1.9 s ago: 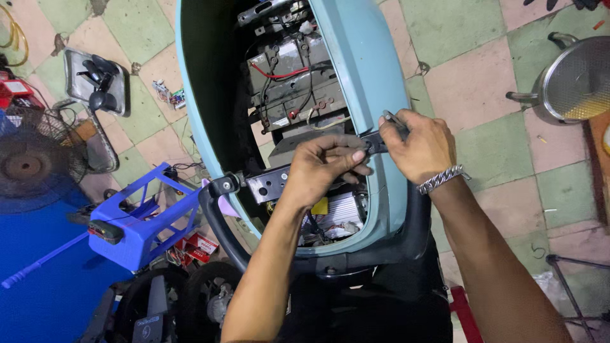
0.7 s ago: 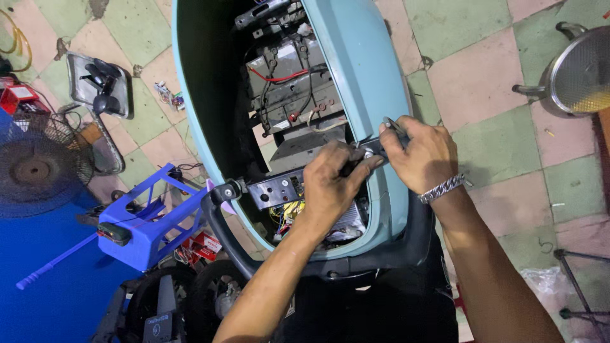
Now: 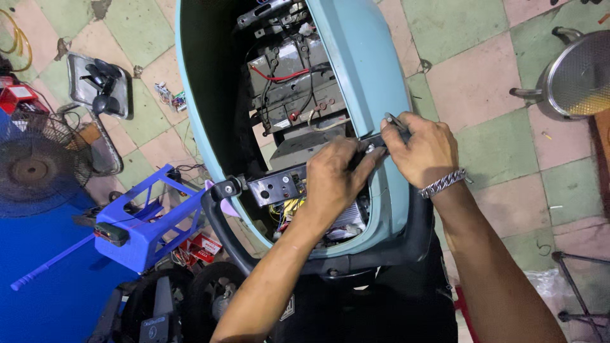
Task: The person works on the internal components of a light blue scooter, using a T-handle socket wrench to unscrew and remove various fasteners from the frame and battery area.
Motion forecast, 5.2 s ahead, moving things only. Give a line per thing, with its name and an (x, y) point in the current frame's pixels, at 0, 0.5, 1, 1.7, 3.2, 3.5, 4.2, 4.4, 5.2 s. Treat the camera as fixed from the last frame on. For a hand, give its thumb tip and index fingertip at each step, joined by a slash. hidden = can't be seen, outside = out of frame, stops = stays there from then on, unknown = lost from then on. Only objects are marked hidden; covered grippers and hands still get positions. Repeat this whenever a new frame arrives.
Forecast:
L-shaped metal wrench: (397, 125) (398, 124) (397, 124) (396, 119) (374, 156) (416, 176) (379, 157) stops
silver bolt: (370, 149) hidden hidden hidden (398, 160) (399, 160) (403, 160) (405, 160) (410, 160)
left hand: (380, 156)/(362, 148) (371, 161)/(372, 147) (373, 155)/(360, 152) (363, 159)/(366, 143) (354, 155)/(373, 141) (442, 189)/(430, 166) (380, 151)/(383, 165) (438, 191)/(427, 167) (391, 167)/(365, 144)
right hand: (384, 122)/(397, 131) (383, 121)/(396, 124) (382, 121)/(394, 127) (383, 119)/(396, 123) (397, 109)/(403, 114) (396, 108)/(404, 119) (398, 106)/(405, 115) (397, 107)/(404, 112) (399, 104)/(404, 109)

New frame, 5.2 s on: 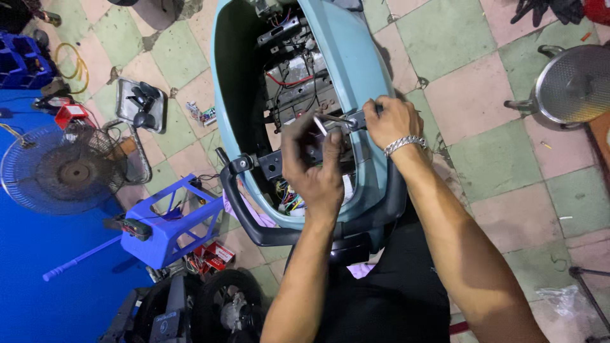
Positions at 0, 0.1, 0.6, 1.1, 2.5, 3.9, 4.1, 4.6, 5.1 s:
L-shaped metal wrench: (330, 119) (332, 119) (324, 123) (337, 115) (329, 116) (368, 98) (362, 97) (332, 102) (373, 106)
silver bolt: (352, 124) (352, 124) (350, 122) (349, 130) (361, 142) hidden hidden hidden hidden
left hand: (336, 128)/(317, 112) (336, 130)/(318, 115) (323, 92)/(322, 129) (330, 129)/(333, 106) (295, 102)/(317, 107) (356, 138)/(354, 132) (356, 138)/(353, 133) (358, 135)/(351, 142) (363, 145)/(354, 138)
right hand: (368, 101)/(374, 107) (366, 101)/(373, 108) (364, 100)/(373, 108) (366, 103)/(374, 107) (379, 137)/(371, 129) (400, 63)/(380, 58) (384, 64)/(363, 56) (340, 78)/(311, 75) (403, 74)/(393, 69)

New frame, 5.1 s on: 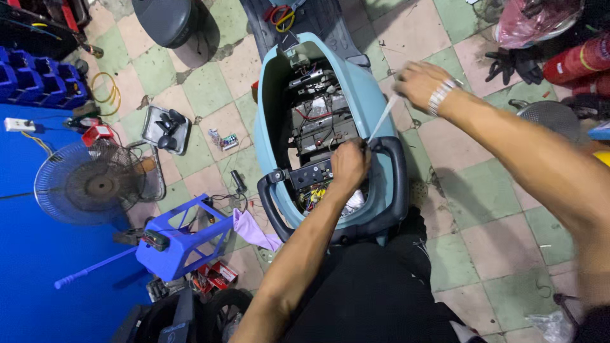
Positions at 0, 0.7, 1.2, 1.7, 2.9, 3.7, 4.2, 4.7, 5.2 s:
L-shaped metal wrench: (383, 117) (410, 175) (375, 176) (361, 126) (349, 127) (392, 151) (347, 162) (372, 117) (385, 166)
silver bolt: hidden (401, 141) (396, 150) hidden (378, 147) (370, 140) (378, 143) (375, 149) (370, 145)
left hand: (374, 147)/(366, 142) (480, 297)/(496, 281) (368, 220)/(366, 216) (350, 109)/(347, 113) (324, 109)/(322, 107) (446, 177)/(442, 166) (318, 189)/(322, 176) (370, 73)/(368, 69) (426, 210)/(427, 199)
right hand: (408, 96)/(400, 91) (419, 210)/(425, 206) (366, 207)/(363, 198) (370, 160)/(370, 152) (375, 168)/(376, 147) (439, 129)/(439, 120) (381, 144)/(380, 137) (383, 152)/(382, 145) (419, 131)/(418, 120)

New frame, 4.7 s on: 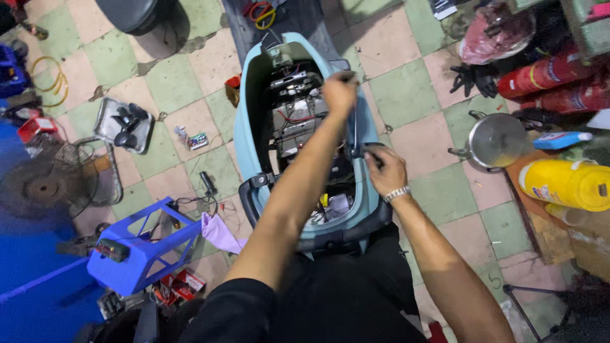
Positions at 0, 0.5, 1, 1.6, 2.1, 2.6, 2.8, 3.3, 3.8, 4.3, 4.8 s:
L-shaped metal wrench: (356, 121) (370, 168) (345, 175) (335, 125) (373, 147) (379, 155) (382, 155) (391, 166) (353, 210) (315, 254) (365, 247)
silver bolt: (356, 152) (355, 147) (358, 151) (357, 149) (351, 151) (367, 139) (371, 140) (355, 149) stops
left hand: (355, 78)/(352, 74) (409, 209)/(410, 198) (327, 219)/(337, 207) (318, 98)/(317, 104) (433, 133)/(427, 134) (411, 210)/(413, 202) (410, 211)/(416, 203) (319, 220)/(317, 205) (329, 222)/(325, 209) (316, 271)/(316, 264) (323, 280)/(323, 272)
right hand: (370, 153)/(369, 147) (404, 134)/(404, 123) (358, 155)/(360, 145) (355, 149)/(363, 150) (450, 126)/(455, 118) (381, 163)/(385, 164) (388, 166)/(396, 171) (394, 178)/(398, 176) (387, 143)/(393, 151) (318, 254)/(321, 253) (327, 254)/(329, 251)

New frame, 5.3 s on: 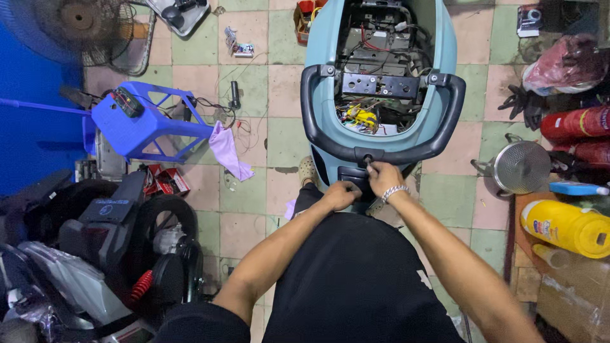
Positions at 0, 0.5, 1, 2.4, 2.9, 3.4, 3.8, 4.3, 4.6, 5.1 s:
L-shaped metal wrench: (369, 170) (343, 160) (397, 157) (391, 164) (352, 167) (383, 159) (371, 169) (361, 187) (365, 165) (369, 172)
left hand: (359, 192)/(359, 195) (316, 154)/(305, 152) (426, 150)/(424, 149) (377, 170)/(371, 156) (349, 177)/(352, 176) (367, 162)/(371, 152) (360, 169)/(366, 160) (355, 202)/(356, 200) (358, 197)/(365, 194) (375, 188)/(372, 182)
right hand: (369, 169)/(369, 170) (376, 162)/(364, 162) (457, 162)/(450, 158) (412, 158)/(424, 153) (357, 153)/(357, 159) (396, 158)/(396, 156) (373, 176)/(371, 169) (372, 164)/(365, 165) (364, 154)/(362, 158) (374, 151)/(368, 155)

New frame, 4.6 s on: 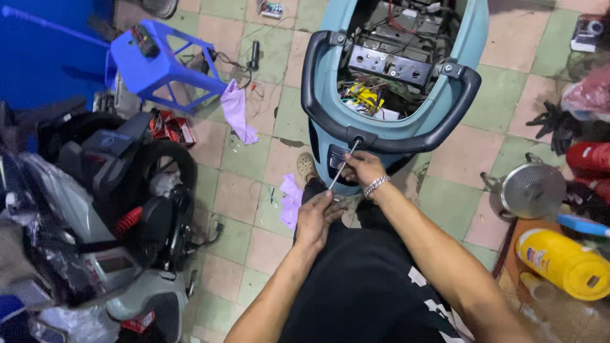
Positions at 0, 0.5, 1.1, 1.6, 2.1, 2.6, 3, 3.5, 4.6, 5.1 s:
left hand: (326, 196)/(334, 195) (343, 190)/(343, 184) (349, 187)/(351, 187) (340, 176)/(355, 187) (335, 183)/(339, 170) (336, 170)/(351, 177) (333, 180)/(340, 167) (334, 181)/(337, 178) (343, 178)/(349, 182) (358, 186)/(357, 180)
right hand: (347, 156)/(345, 161) (358, 156)/(352, 159) (355, 161)/(347, 164) (360, 158)/(352, 159) (355, 157)/(351, 162) (357, 158)/(348, 160) (354, 155)/(348, 158) (355, 158)/(348, 158) (364, 154)/(355, 155) (363, 152)/(356, 154)

